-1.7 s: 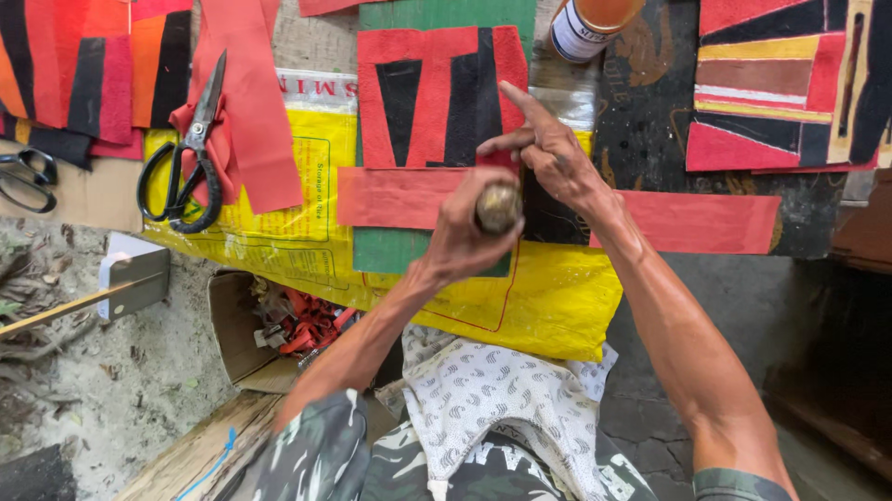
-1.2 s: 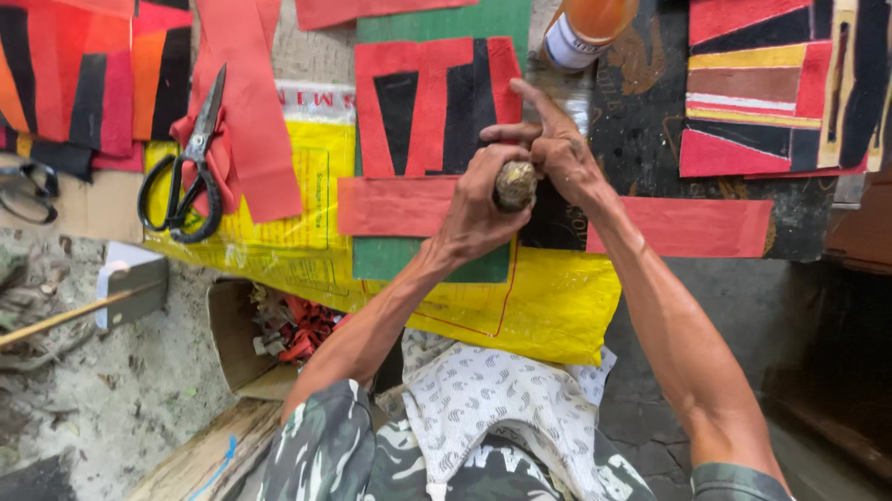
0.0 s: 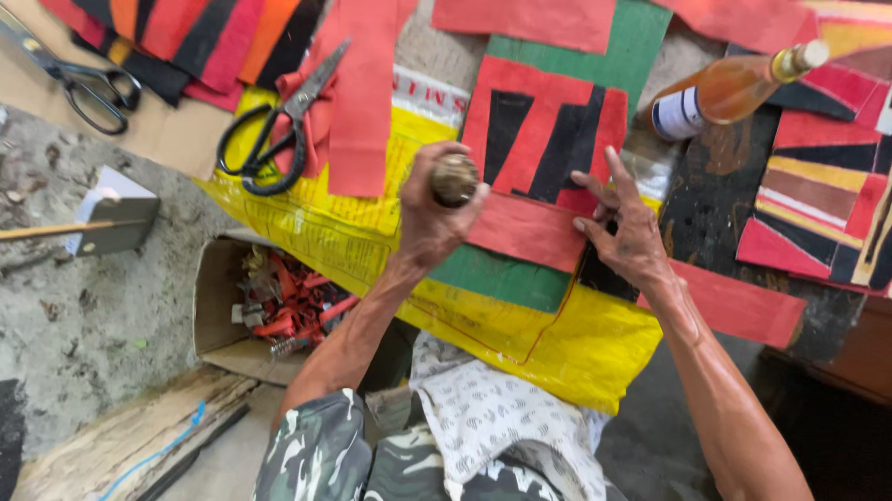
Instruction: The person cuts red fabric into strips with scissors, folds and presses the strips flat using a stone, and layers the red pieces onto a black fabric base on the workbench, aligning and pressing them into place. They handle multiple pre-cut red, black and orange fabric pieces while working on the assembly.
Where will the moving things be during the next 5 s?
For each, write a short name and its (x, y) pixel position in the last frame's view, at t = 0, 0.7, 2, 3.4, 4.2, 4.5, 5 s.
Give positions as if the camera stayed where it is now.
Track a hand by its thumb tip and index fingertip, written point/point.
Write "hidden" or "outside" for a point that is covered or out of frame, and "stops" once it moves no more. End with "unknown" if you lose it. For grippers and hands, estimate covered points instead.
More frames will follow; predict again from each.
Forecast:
small crusty-topped glue bottle: (453, 180) (447, 226) (582, 246) (465, 194) (575, 229) (574, 260) (426, 194)
left hand: (475, 183)/(454, 148) (465, 232)/(453, 195) (580, 264)/(589, 227) (483, 193)/(465, 158) (582, 231)/(584, 196) (581, 267)/(588, 229) (463, 206)/(443, 173)
right hand: (580, 225)/(615, 148) (576, 229)/(612, 153) (597, 214)/(618, 143) (568, 239)/(607, 155) (606, 231)/(606, 153) (592, 217)/(610, 146) (567, 238)/(610, 151)

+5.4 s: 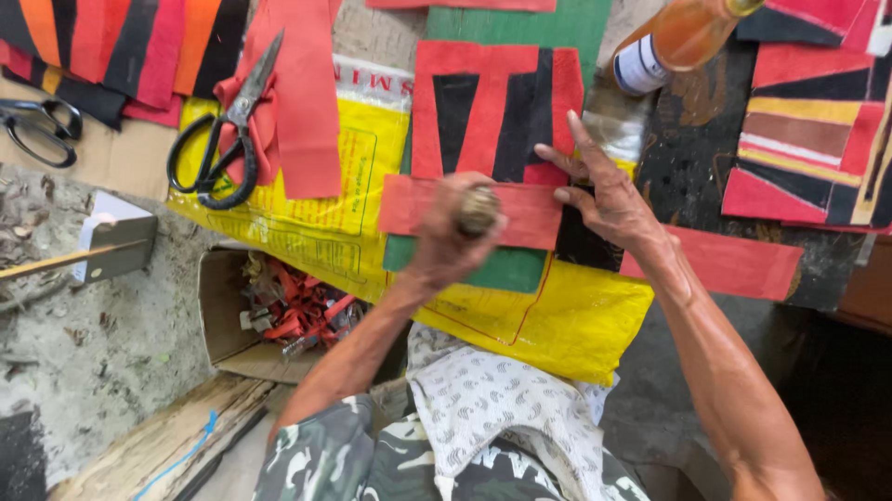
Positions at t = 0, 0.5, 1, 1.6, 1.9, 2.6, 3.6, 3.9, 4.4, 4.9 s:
small crusty-topped glue bottle: (475, 212) (545, 255) (476, 238) (361, 53) (366, 42) stops
red and black patchwork panel with red band: (492, 139) (492, 139) (492, 139) (492, 139) (484, 142) (491, 188) (483, 210) (483, 215) (475, 224) (498, 232)
left hand: (497, 221)/(480, 185) (560, 257)/(562, 220) (503, 248)/(488, 211) (414, 68)/(340, 7) (419, 66)/outside (421, 189)/(425, 139) (416, 158)/(409, 121) (417, 161)/(412, 124) (459, 174)/(472, 134) (457, 177)/(457, 164)
right hand: (559, 195)/(574, 109) (571, 181)/(572, 110) (546, 210)/(575, 115) (528, 252)/(526, 203) (535, 239)/(518, 222) (570, 169)/(623, 83) (562, 161)/(577, 109) (563, 153)/(574, 116) (528, 179)/(515, 87) (521, 193)/(501, 108)

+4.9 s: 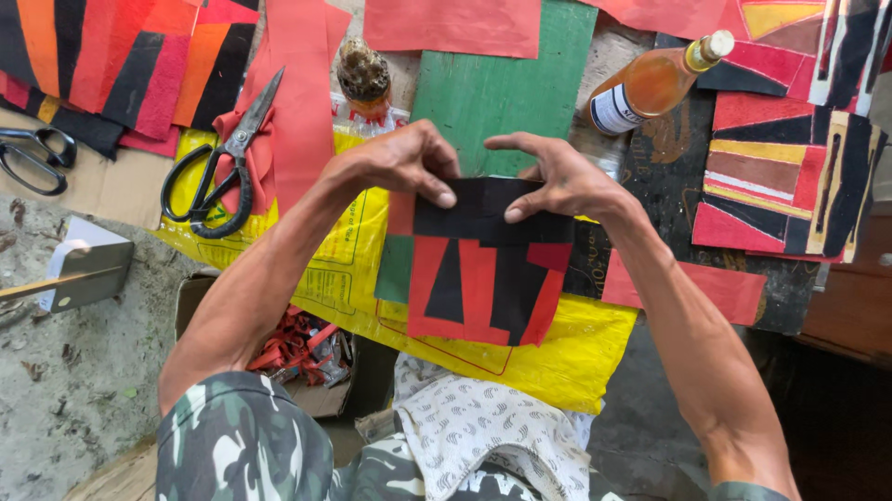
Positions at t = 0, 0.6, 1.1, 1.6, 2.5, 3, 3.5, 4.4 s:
red and black patchwork panel with red band: (488, 257) (482, 253) (466, 230) outside outside stops
patchwork panel with yellow corner: hidden hidden outside outside outside outside outside (494, 181)
left hand: (448, 205)/(448, 192) (424, 202)/(430, 183) (390, 236)/(392, 211) outside outside outside outside (365, 87)/(363, 18)
right hand: (509, 220)/(489, 141) (542, 204)/(550, 149) (550, 190)/(555, 132) (532, 188)/(552, 132) (508, 216)/(514, 181) (504, 214)/(507, 180) (589, 209)/(598, 176) (544, 230)/(586, 180)

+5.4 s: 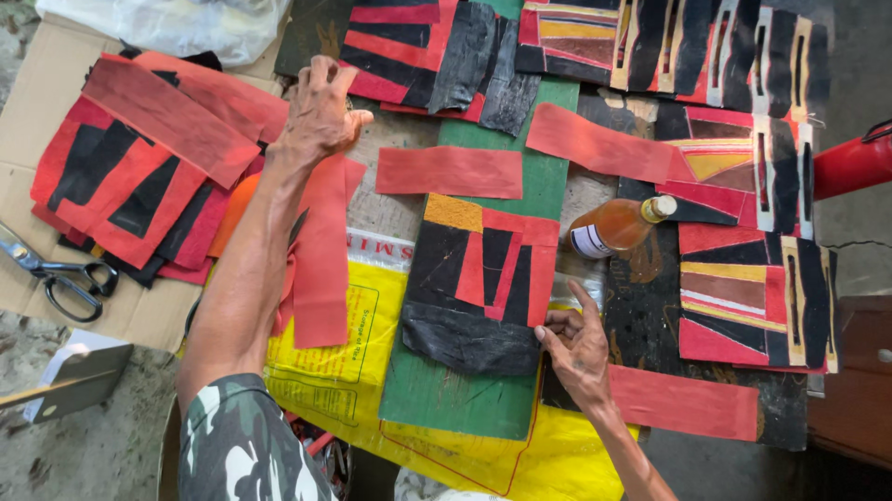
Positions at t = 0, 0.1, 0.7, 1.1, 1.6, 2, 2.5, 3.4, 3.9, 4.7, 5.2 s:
red fabric strip: (449, 173) (449, 173) (460, 174) (465, 147) (474, 287) (452, 346) (441, 434) (471, 182) stops
left hand: (372, 118)/(355, 65) (374, 97)/(354, 51) (430, 158)/(436, 144) (421, 131)/(424, 126) (426, 272)/(432, 244) (432, 324)/(442, 295) (411, 413)/(434, 375) (441, 170)/(442, 156) (416, 150)/(406, 125) (548, 110)/(547, 108) (578, 76)/(579, 63)
right hand: (538, 329)/(571, 282) (538, 329)/(571, 282) (541, 331)/(570, 286) (536, 328)/(569, 280) (495, 351)/(550, 312) (512, 356)/(522, 329) (527, 439)/(509, 425) (748, 449)/(781, 439) (716, 436)/(775, 441) (704, 418)/(758, 402) (693, 407)/(741, 387)

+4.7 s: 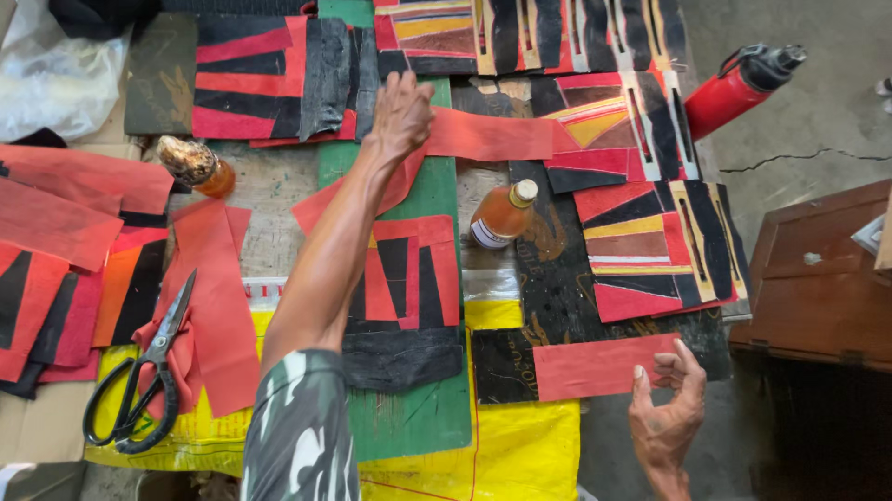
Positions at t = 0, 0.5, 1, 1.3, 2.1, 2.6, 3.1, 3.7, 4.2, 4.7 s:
red fabric strip: (491, 135) (485, 122) (465, 75) (385, 141) (420, 360) (372, 307) (390, 330) (410, 356) (411, 360) (421, 424)
left hand: (427, 108)/(425, 106) (439, 70)/(437, 58) (442, 14)/(448, 10) (339, 97)/(345, 98) (354, 301)/(350, 290) (293, 291)/(284, 269) (311, 344)/(302, 315) (335, 364)/(313, 335) (336, 354)/(307, 328) (338, 431)/(317, 392)
right hand: (636, 370)/(678, 343) (625, 362)/(660, 332) (616, 348)/(648, 316) (584, 347)/(620, 317) (455, 347)/(454, 274) (441, 349)/(443, 295) (469, 337)/(477, 288) (479, 355)/(500, 305) (473, 353)/(496, 302) (487, 424)/(506, 364)

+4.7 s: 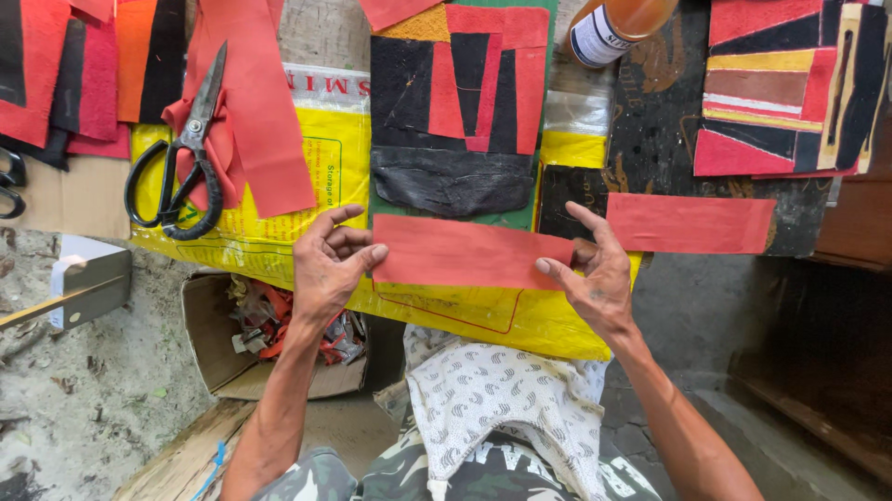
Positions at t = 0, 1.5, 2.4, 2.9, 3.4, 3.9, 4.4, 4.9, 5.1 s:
red fabric strip: (471, 253) (492, 255) (434, 296) (456, 248) (455, 250) (486, 275) (449, 186) (453, 189) (457, 183)
left hand: (384, 249)/(361, 209) (403, 225)/(387, 198) (412, 291)/(422, 284) (420, 291)/(414, 276) (418, 291)/(416, 278) (444, 299)/(446, 291) (391, 180)/(370, 148) (383, 180)/(358, 147) (378, 174)/(354, 145)
right hand: (539, 263)/(570, 206) (558, 253)/(579, 198) (506, 206)/(540, 143) (511, 169)/(542, 120) (498, 193)/(539, 119) (511, 283)/(497, 167) (517, 184)/(547, 130) (524, 190)/(561, 135) (525, 185)/(565, 131)

